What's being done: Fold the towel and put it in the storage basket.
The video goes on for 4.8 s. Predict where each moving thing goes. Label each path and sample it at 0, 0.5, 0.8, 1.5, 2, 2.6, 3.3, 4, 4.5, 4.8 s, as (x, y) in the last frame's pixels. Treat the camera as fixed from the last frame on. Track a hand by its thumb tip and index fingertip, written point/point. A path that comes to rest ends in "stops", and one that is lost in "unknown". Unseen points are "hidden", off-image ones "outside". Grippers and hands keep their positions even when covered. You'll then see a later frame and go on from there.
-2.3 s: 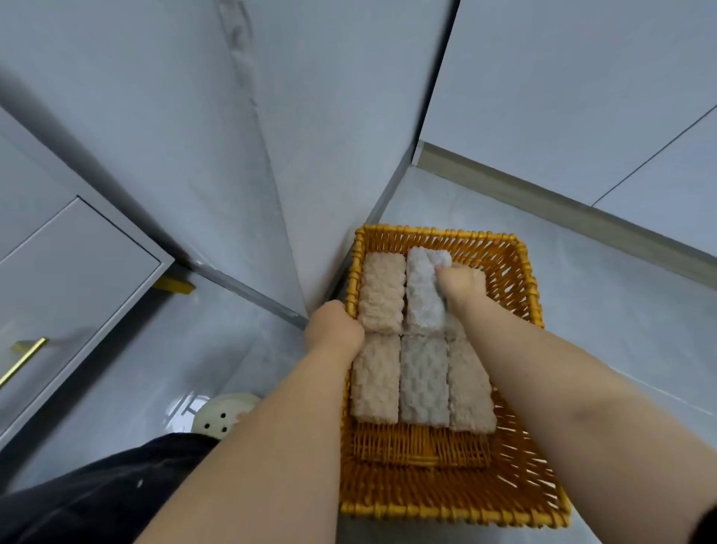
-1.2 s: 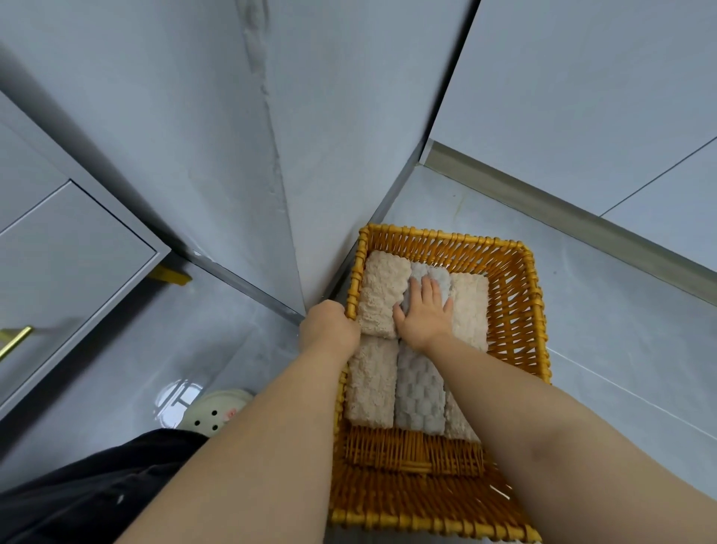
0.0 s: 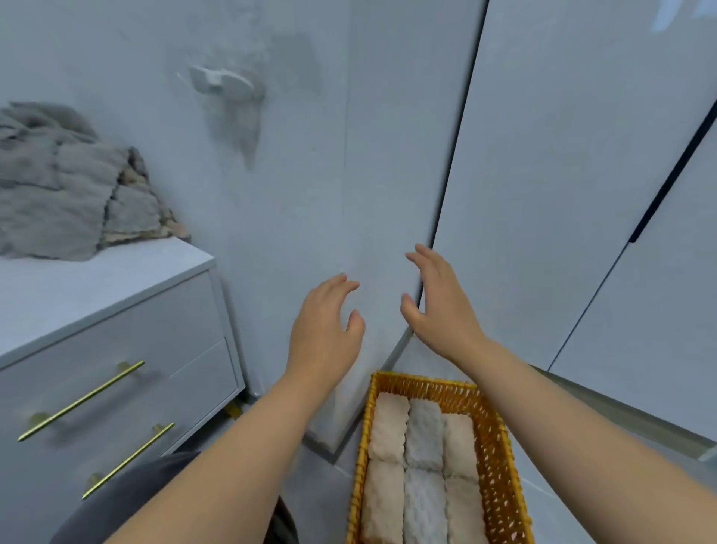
grey scallop-edged towel: (45, 140) (45, 140) (45, 140) (45, 140) (45, 140) (45, 140) (38, 188) (61, 202) (15, 310) (62, 318)
grey fluffy towel: (62, 207) (62, 207) (62, 207) (62, 207) outside outside (62, 228) (62, 228) (33, 189) (43, 193)
left hand: (353, 305)/(356, 276) (147, 246)/(145, 199) (29, 272)/(9, 226) (13, 284)/outside (15, 256)/outside outside outside outside outside outside
right hand: (403, 292)/(408, 252) (220, 254)/(226, 217) (118, 251)/(128, 209) (61, 247)/(65, 248) (5, 182)/outside outside (5, 232)/(9, 225) outside (78, 259)/(70, 275) (88, 239)/(102, 220)

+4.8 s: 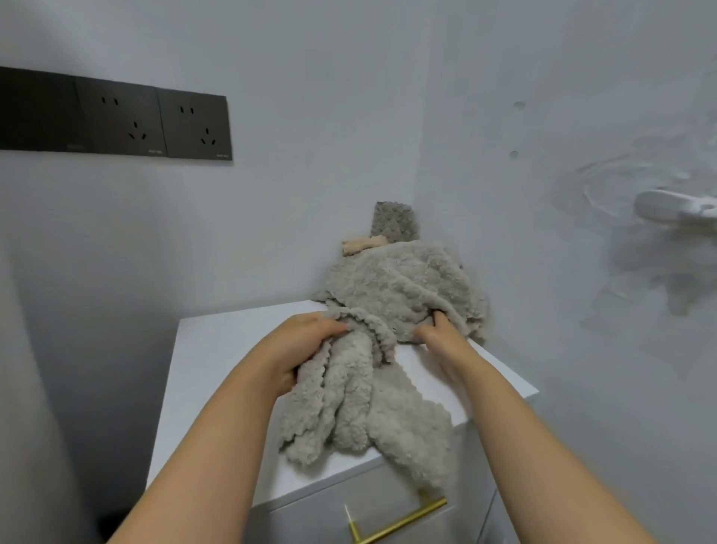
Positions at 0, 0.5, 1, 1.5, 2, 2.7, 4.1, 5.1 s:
grey scallop-edged towel: (358, 393) (391, 369) (416, 362) (405, 351) (381, 450) (387, 396) (386, 415) (394, 416)
left hand: (347, 327)/(355, 332) (401, 294)/(411, 302) (317, 307)/(329, 302) (308, 278)/(321, 287) (316, 373)/(305, 379) (295, 302)/(307, 300) (287, 403)/(296, 400) (366, 407)/(363, 359)
right hand: (415, 332)/(421, 311) (435, 310)/(430, 301) (490, 276)/(495, 278) (522, 242)/(509, 250) (474, 345)/(501, 348) (458, 303)/(456, 314) (502, 442)/(509, 438) (470, 417)/(483, 435)

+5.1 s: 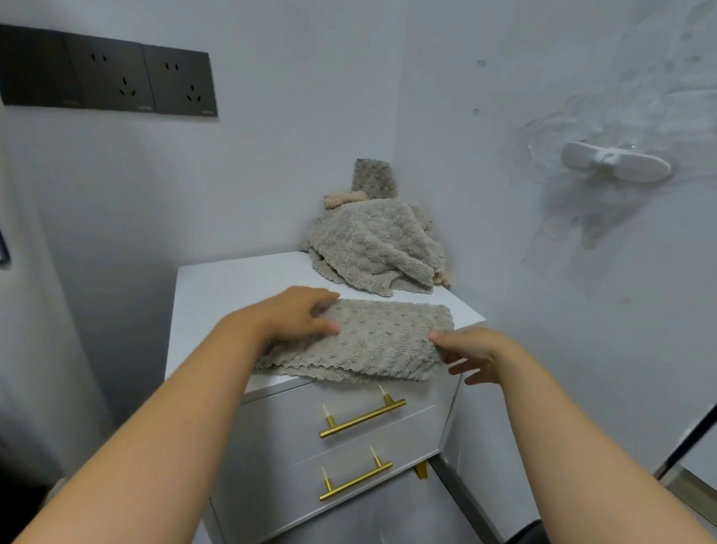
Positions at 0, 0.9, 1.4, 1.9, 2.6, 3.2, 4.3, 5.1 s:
grey scallop-edged towel: (364, 339) (398, 389) (366, 358) (415, 355) (427, 371) (405, 351) (419, 353) (435, 331)
left hand: (339, 329)/(339, 294) (403, 324)/(402, 327) (377, 276)/(380, 277) (374, 284)/(392, 266) (394, 293)/(397, 305) (383, 268)/(383, 279) (420, 278)/(424, 287) (391, 259)/(386, 264)
right hand: (425, 337)/(437, 354) (421, 316)/(432, 301) (425, 308)/(420, 297) (446, 277)/(449, 275) (426, 292)/(428, 287) (437, 288)/(438, 282) (425, 290)/(430, 285) (476, 249)/(485, 252)

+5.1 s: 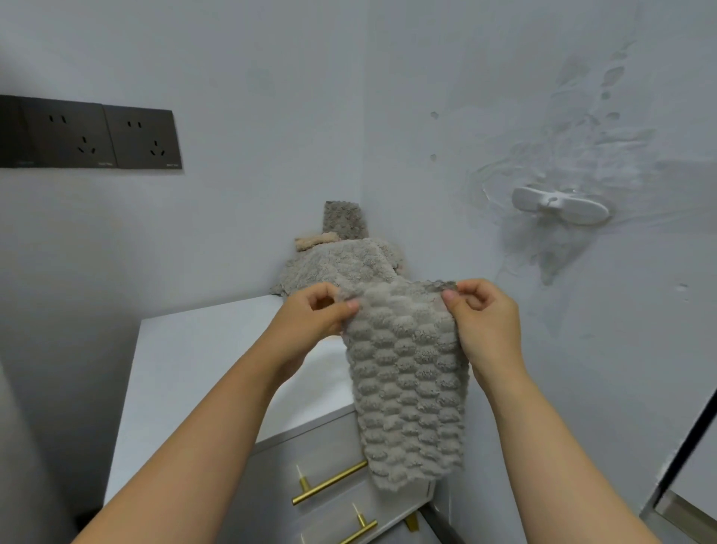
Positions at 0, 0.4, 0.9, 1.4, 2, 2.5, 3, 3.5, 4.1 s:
grey scallop-edged towel: (406, 379) (386, 389) (406, 385) (329, 396) (325, 399) (328, 406) (328, 412) (326, 411) (326, 374)
left hand: (357, 307)/(352, 312) (352, 286)/(347, 297) (387, 341)/(389, 322) (315, 342)/(323, 335) (290, 342)/(284, 339) (275, 350)/(279, 351) (301, 365)/(277, 360) (291, 374)/(280, 363) (282, 337)/(275, 327)
right hand: (441, 292)/(449, 295) (417, 318)/(396, 315) (421, 313)/(421, 315) (344, 337)/(349, 334) (333, 337)/(354, 334) (355, 343)/(345, 340) (339, 362)/(355, 348) (341, 370)/(351, 359) (334, 334)/(345, 321)

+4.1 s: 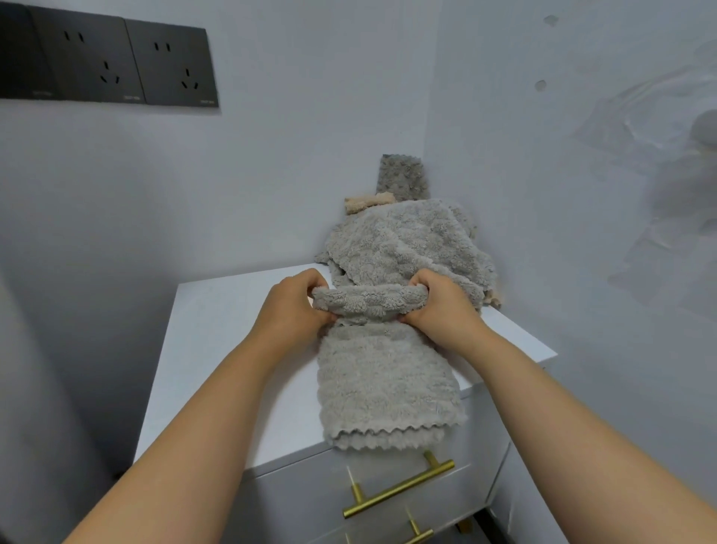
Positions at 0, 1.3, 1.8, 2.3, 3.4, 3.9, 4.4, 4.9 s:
grey scallop-edged towel: (383, 361) (389, 385) (384, 348) (379, 332) (391, 355) (522, 362) hidden hidden
left hand: (332, 314)/(324, 301) (349, 357)/(340, 342) (347, 337)/(338, 316) (335, 334)/(332, 313) (377, 364)/(351, 340) (454, 379)/(442, 336) outside outside
right hand: (393, 314)/(408, 298) (401, 358)/(402, 332) (396, 331)/(400, 305) (407, 333)/(413, 304) (403, 356)/(423, 341) (485, 343)/(498, 325) outside outside

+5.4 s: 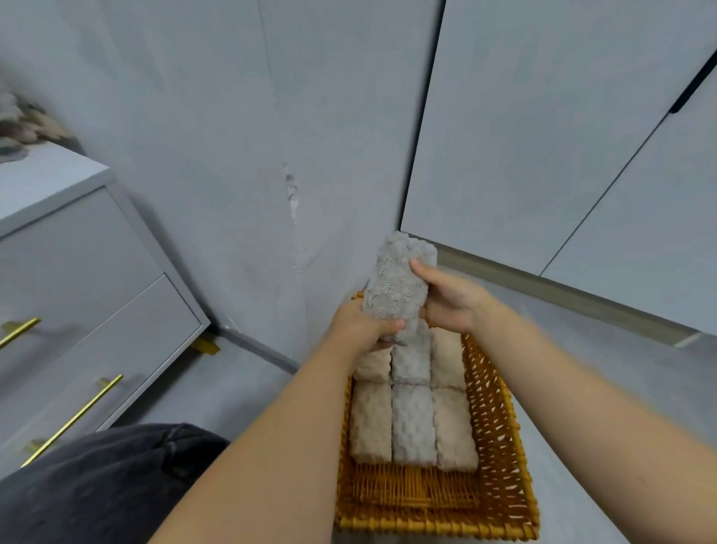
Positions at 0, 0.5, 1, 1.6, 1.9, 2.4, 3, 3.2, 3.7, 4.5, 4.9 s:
grey scallop-edged towel: (398, 286) (451, 332) (443, 343) (444, 333) (444, 336) (451, 352) (451, 352) (451, 352) (451, 352) hidden hidden
grey fluffy towel: (9, 123) (9, 123) (9, 123) (9, 123) (9, 123) (9, 123) (9, 123) (9, 123) (9, 123) (9, 123) outside
left hand: (406, 323)/(397, 302) (356, 353)/(351, 350) (342, 374)/(343, 378) (342, 375)/(338, 374) (342, 374)/(340, 374) (348, 347)/(353, 350) (349, 268)/(357, 226) (298, 233)/(295, 171) outside outside outside
right hand: (403, 261)/(390, 269) (455, 317)/(458, 313) (457, 339)/(455, 337) (431, 342)/(435, 327) (423, 347)/(440, 330) (417, 324)/(434, 302) (402, 256)/(415, 219) (376, 214)/(377, 167) (133, 152)/(119, 82) outside outside

